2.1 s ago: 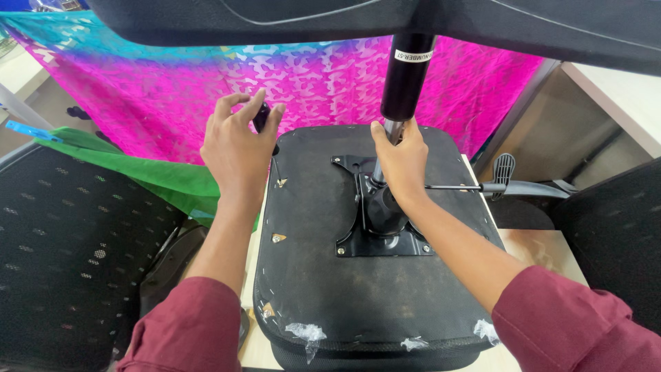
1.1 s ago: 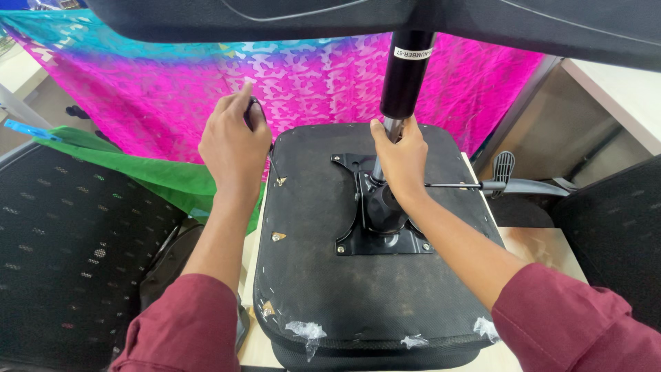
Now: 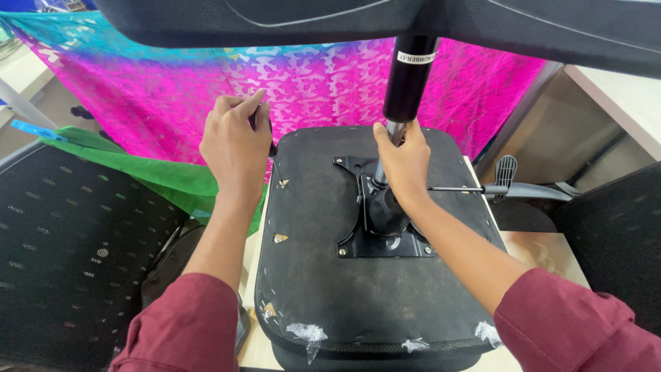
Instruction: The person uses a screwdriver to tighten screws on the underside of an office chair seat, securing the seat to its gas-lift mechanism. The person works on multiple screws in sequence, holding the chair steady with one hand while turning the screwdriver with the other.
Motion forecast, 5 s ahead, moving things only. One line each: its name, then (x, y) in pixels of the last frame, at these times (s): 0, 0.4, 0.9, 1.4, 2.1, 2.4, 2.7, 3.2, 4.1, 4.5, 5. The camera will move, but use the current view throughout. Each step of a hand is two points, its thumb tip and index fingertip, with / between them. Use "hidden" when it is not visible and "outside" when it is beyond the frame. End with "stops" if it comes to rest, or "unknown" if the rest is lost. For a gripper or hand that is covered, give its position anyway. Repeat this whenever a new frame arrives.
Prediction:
left hand: (262, 107)/(256, 91) (272, 106)/(259, 92) (261, 103)/(259, 86) (264, 105)/(258, 89) (259, 106)/(258, 87) (268, 110)/(260, 95) (270, 111)/(259, 96) (263, 106)/(257, 87) (268, 109)/(263, 87) (275, 109)/(266, 90) (274, 113)/(263, 99)

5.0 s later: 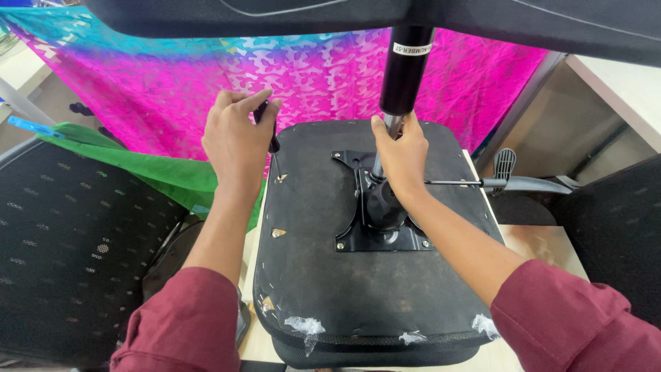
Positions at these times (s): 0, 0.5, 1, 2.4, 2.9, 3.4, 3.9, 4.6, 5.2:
left hand: (272, 106)/(261, 93) (267, 103)/(258, 81) (262, 91)/(260, 77) (266, 99)/(260, 83) (268, 100)/(266, 82) (271, 102)/(263, 89) (265, 99)/(260, 79) (275, 105)/(267, 85) (274, 100)/(270, 81)

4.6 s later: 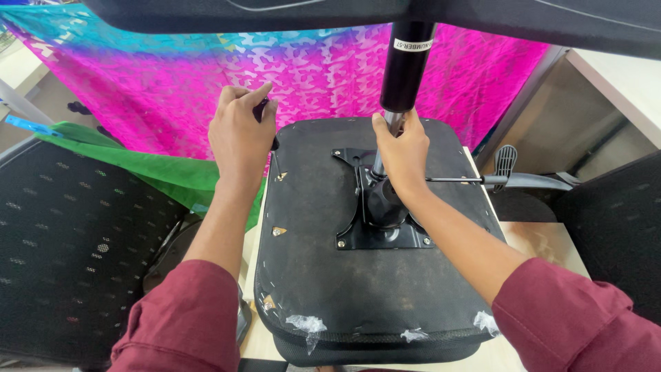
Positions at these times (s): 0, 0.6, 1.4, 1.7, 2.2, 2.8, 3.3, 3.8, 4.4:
black-handled screwdriver: (271, 136) (273, 133) (272, 133) (273, 133) (276, 133) (279, 135) (279, 148) (366, 262) (381, 266)
left hand: (274, 104)/(265, 84) (273, 99)/(268, 80) (274, 105)/(270, 86) (276, 108)/(272, 82) (272, 102)/(272, 80) (283, 107)/(284, 87) (255, 118)/(256, 95) (324, 242)/(324, 239) (346, 261)/(332, 246)
right hand: (376, 116)/(389, 107) (376, 117)/(389, 108) (376, 116)/(389, 108) (376, 116)/(388, 107) (376, 116)/(389, 106) (377, 117)/(389, 107) (375, 118)/(390, 108) (416, 246)/(422, 231) (401, 271)/(419, 223)

